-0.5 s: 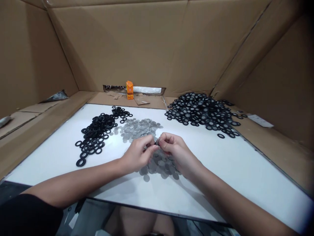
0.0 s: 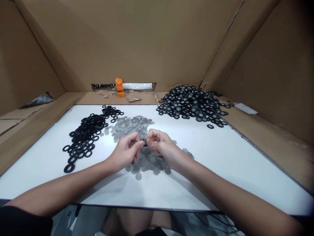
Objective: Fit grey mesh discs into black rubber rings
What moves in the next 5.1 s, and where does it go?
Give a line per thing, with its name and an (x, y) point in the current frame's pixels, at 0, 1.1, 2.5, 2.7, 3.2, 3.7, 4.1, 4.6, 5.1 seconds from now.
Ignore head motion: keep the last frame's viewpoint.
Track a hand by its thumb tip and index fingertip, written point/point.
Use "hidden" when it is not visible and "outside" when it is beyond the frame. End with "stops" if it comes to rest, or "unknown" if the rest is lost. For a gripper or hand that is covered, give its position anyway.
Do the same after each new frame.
black rubber ring: (145, 142) (144, 146) (141, 136) (142, 137) (142, 138) (144, 138) (142, 137) (144, 136) (140, 140)
left hand: (146, 140)/(137, 147) (147, 142)/(138, 151) (140, 135)/(132, 144) (140, 134)/(134, 144) (140, 137)/(132, 146) (143, 132)/(135, 144) (141, 133)/(133, 145) (141, 137)/(137, 147) (139, 139)/(132, 145)
right hand: (141, 139)/(150, 141) (145, 146)/(140, 137) (140, 136)/(140, 140) (142, 136)/(141, 142) (141, 140)/(143, 143) (140, 140)/(143, 142) (138, 138)/(140, 140) (140, 136)/(142, 139) (138, 141)/(139, 141)

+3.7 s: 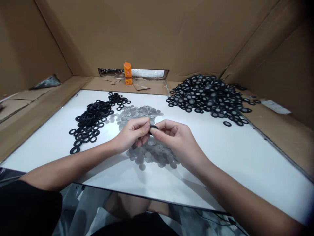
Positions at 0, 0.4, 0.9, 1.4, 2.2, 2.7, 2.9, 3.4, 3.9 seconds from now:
left hand: (153, 123)/(143, 134) (151, 124)/(140, 135) (150, 128)/(144, 138) (148, 130)/(139, 135) (148, 120)/(139, 133) (152, 126)/(140, 139) (150, 125)/(140, 139) (145, 122)/(139, 134) (132, 123)/(126, 125)
right hand: (149, 131)/(152, 134) (147, 129)/(149, 131) (149, 127)/(151, 130) (146, 132)/(147, 132) (148, 129)/(147, 131) (147, 131)/(153, 138) (149, 132)/(154, 137) (189, 97)/(182, 104) (163, 137)/(165, 131)

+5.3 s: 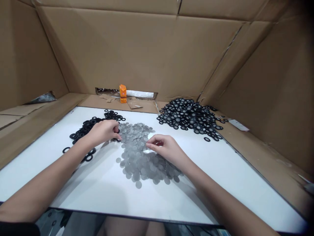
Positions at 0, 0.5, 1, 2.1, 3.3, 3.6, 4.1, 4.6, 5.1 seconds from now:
black rubber ring: hidden (141, 146) (144, 145) (145, 145) (146, 151) (144, 153) (146, 155) (142, 149) (141, 149)
left hand: (123, 138)/(116, 133) (144, 142)/(136, 147) (145, 141)/(138, 147) (144, 148)/(137, 153) (148, 149)/(139, 158) (145, 149)/(138, 158) (147, 149)/(139, 159) (144, 142)/(134, 152) (139, 143)/(134, 155)
right hand: (147, 143)/(147, 147) (143, 145)/(144, 148) (142, 149)/(148, 149) (145, 144)/(148, 147) (144, 145)/(147, 141) (141, 149)/(142, 140) (143, 153)/(139, 142) (141, 144)/(141, 141) (140, 147)/(142, 152)

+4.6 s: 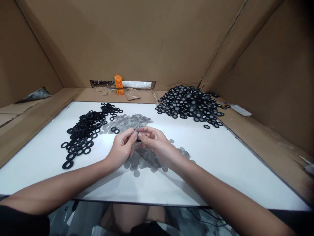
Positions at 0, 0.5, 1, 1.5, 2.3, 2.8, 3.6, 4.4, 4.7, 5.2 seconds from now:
grey mesh disc: (138, 134) (137, 139) (137, 139) (138, 140) (139, 141) hidden hidden hidden (136, 139) (137, 139)
left hand: (140, 132)/(131, 143) (135, 133)/(131, 146) (136, 130)/(130, 143) (137, 132)/(130, 144) (139, 133)/(129, 146) (141, 136)/(130, 147) (138, 133)/(129, 144) (138, 135)/(126, 144) (133, 133)/(126, 145) (137, 138)/(125, 144)
right hand: (136, 134)/(137, 131) (136, 137)/(138, 142) (135, 137)/(139, 143) (136, 139)/(140, 143) (137, 142)/(142, 145) (138, 144)/(141, 146) (135, 137)/(135, 142) (134, 144)/(139, 146) (134, 140)/(136, 141) (132, 144)/(137, 148)

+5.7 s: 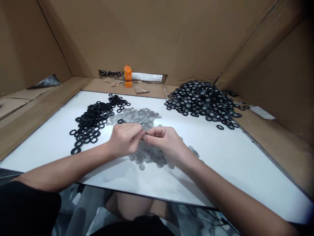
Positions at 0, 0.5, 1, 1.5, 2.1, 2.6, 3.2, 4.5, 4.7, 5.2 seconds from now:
black rubber ring: (144, 136) (149, 136) (149, 135) (150, 135) (149, 135) (148, 132) (148, 131) (149, 135) (149, 137) (151, 141)
left hand: (143, 131)/(134, 140) (147, 135)/(135, 144) (146, 133)/(137, 142) (149, 134)/(139, 141) (150, 133)/(137, 140) (146, 129)/(139, 139) (149, 130)/(138, 138) (149, 136)/(139, 141) (148, 136)/(136, 143) (148, 141)/(138, 148)
right hand: (141, 137)/(144, 140) (146, 135)/(149, 138) (146, 134)/(150, 141) (147, 137)/(150, 139) (144, 137)/(146, 139) (148, 134)/(149, 137) (145, 133)/(147, 134) (147, 137)/(147, 138) (146, 140)/(150, 142) (147, 146)/(154, 148)

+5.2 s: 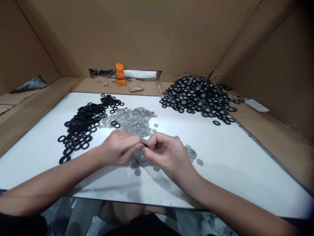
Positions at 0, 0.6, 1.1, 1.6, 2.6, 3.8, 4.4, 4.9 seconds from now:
black rubber ring: (145, 145) (142, 138) (141, 138) (139, 139) (143, 134) (142, 136) stops
left hand: (142, 145)/(132, 153) (139, 131)/(132, 148) (142, 132)/(133, 143) (142, 129)/(133, 141) (141, 131)/(138, 145) (142, 133)/(134, 144) (142, 135)/(130, 147) (141, 129)/(133, 143)
right hand: (141, 151)/(149, 152) (138, 138)/(142, 142) (139, 139)/(141, 143) (138, 139)/(139, 142) (140, 134)/(143, 137) (139, 136)/(140, 137) (140, 137)/(145, 141) (137, 137)/(142, 142)

